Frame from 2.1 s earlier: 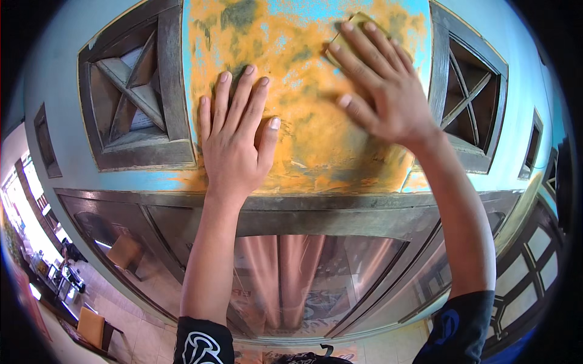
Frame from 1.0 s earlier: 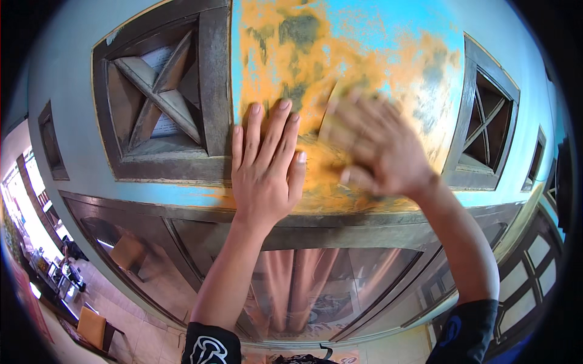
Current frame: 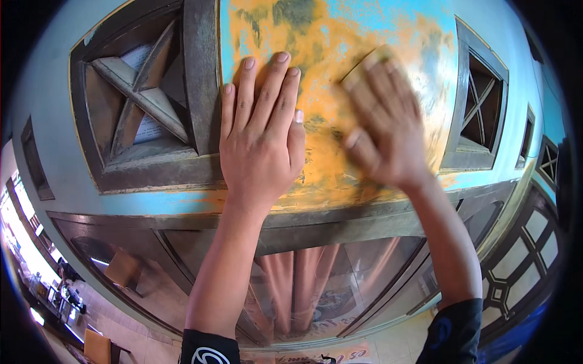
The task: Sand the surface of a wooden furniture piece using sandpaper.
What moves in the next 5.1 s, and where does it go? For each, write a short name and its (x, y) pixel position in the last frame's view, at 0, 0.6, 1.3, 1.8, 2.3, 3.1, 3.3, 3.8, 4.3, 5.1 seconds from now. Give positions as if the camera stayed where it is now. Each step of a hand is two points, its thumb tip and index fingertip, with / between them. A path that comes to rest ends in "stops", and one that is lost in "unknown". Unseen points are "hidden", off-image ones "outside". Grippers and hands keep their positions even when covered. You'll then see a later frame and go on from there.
yellow sandpaper sheet: (372, 80) (428, 91) (443, 97) (432, 119) (447, 91) (411, 94) (417, 81) (365, 99) (373, 60) (418, 86)
left hand: (292, 113)/(291, 72) (292, 113)/(295, 74) (349, 116)/(345, 74) (341, 119)/(339, 78) (350, 117)/(350, 77) (310, 112)/(303, 71) (314, 114)/(308, 71) (300, 138)/(291, 96) (305, 144)/(297, 103) (317, 131)/(301, 87)
right hand: (345, 129)/(345, 78) (385, 105)/(412, 70) (412, 107)/(433, 77) (390, 135)/(423, 99) (410, 105)/(439, 72) (370, 122)/(390, 79) (388, 101)/(399, 63) (345, 147)/(335, 101) (359, 99)/(351, 57) (384, 113)/(397, 68)

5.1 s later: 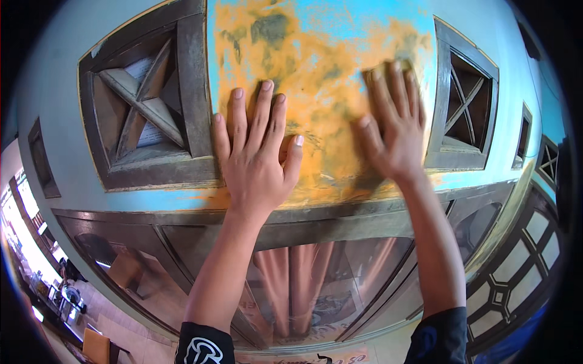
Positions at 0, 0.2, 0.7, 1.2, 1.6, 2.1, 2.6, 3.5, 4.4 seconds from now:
yellow sandpaper sheet: (392, 88) (374, 101) (408, 100) (408, 122) (414, 107) (414, 82) (343, 133) (342, 59) (330, 99)
left hand: (293, 136)/(278, 96) (301, 129)/(283, 86) (342, 121)/(331, 77) (336, 127)/(328, 87) (331, 128)/(325, 85) (313, 115)/(299, 71) (287, 116)/(272, 77) (276, 149)/(264, 111) (267, 125)/(264, 86)
right hand: (358, 116)/(371, 72) (345, 135)/(352, 92) (369, 114)/(393, 78) (364, 139)/(397, 103) (372, 118)/(405, 85) (375, 98)/(400, 62) (327, 182)/(318, 134) (322, 110)/(312, 65) (325, 152)/(307, 112)

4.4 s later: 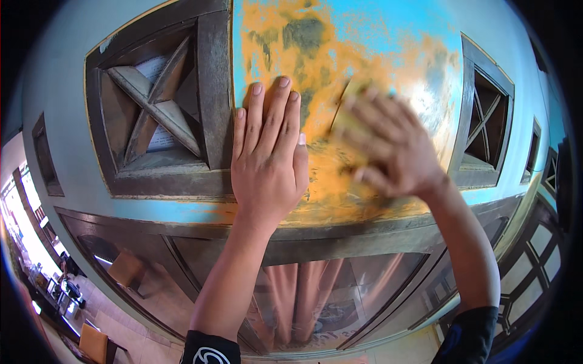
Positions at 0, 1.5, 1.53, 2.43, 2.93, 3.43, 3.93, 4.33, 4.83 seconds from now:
yellow sandpaper sheet: (360, 114) (442, 125) (437, 137) (374, 96) (348, 103) (347, 124) (390, 90) (420, 139) (440, 119)
left hand: (293, 137)/(292, 95) (349, 137)/(349, 100) (347, 137)/(347, 100) (299, 134)/(295, 94) (286, 133)/(286, 94) (287, 135)/(286, 95) (306, 132)/(300, 90) (339, 134)/(338, 92) (344, 142)/(350, 102)
right hand: (351, 169)/(335, 126) (400, 141)/(431, 105) (397, 151)/(428, 114) (355, 158)/(342, 111) (340, 159)/(324, 110) (342, 174)/(321, 133) (354, 143)/(357, 93) (386, 156)/(406, 116) (398, 140)/(430, 104)

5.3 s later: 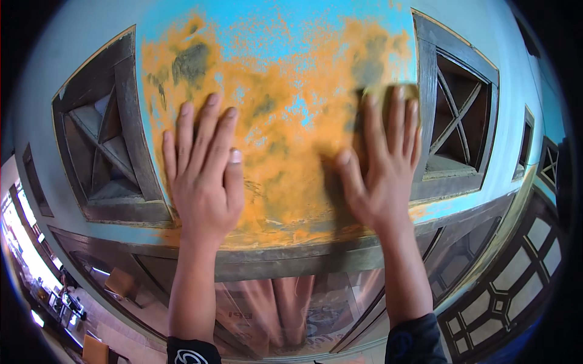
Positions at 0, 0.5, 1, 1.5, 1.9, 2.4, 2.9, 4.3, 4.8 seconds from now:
yellow sandpaper sheet: (390, 114) (319, 149) (314, 83) (252, 151) (266, 136) (309, 120) (368, 143) (317, 180) (297, 96)
left hand: (231, 151)/(234, 112) (217, 158)/(218, 118) (212, 156)/(212, 116) (209, 162)/(208, 122) (209, 164)/(211, 123) (212, 162)/(213, 122) (254, 161)/(250, 115) (222, 159)/(224, 119) (221, 186)/(213, 146)
right hand: (334, 156)/(363, 104) (310, 199)/(300, 151) (283, 166)/(268, 115) (253, 195)/(230, 151) (266, 193)/(242, 154) (278, 186)/(275, 133) (323, 173)/(345, 124) (295, 219)/(293, 164) (274, 167)/(263, 113)

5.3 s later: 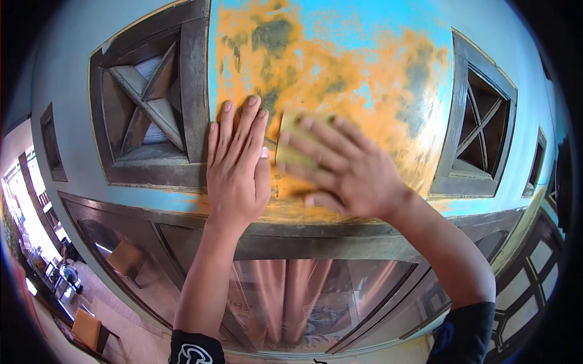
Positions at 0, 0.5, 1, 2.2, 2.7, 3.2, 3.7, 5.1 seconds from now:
yellow sandpaper sheet: (310, 146) (322, 99) (326, 127) hidden (432, 92) (318, 150) (327, 76) (250, 146)
left hand: (257, 151)/(260, 110) (263, 150)/(269, 110) (275, 143)/(275, 102) (345, 139)/(345, 99) (291, 125)/(289, 88) (270, 136)/(269, 98) (263, 135)/(263, 96) (309, 183)/(266, 125)
right hand: (305, 185)/(282, 144) (315, 170)/(296, 126) (306, 181)/(303, 128) unknown

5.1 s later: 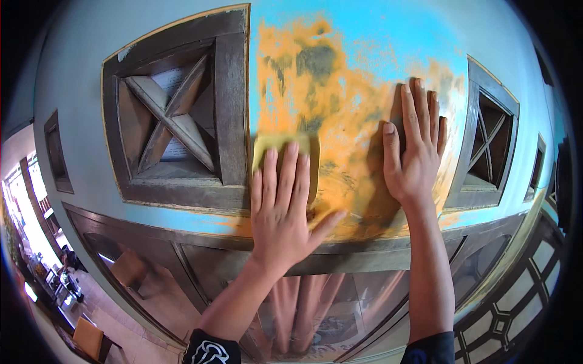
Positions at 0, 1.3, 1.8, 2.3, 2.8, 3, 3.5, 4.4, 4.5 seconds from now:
yellow sandpaper sheet: (285, 168) hidden (276, 179) (285, 131) (277, 144) (281, 141) (294, 125) (320, 186) (330, 129)
right hand: (396, 123)/(407, 85) (391, 127)/(406, 90) (394, 126)/(408, 89) (393, 130)/(407, 93) (389, 133)/(403, 94) (389, 132)/(403, 93) (410, 125)/(419, 88) (408, 132)/(418, 94) unknown

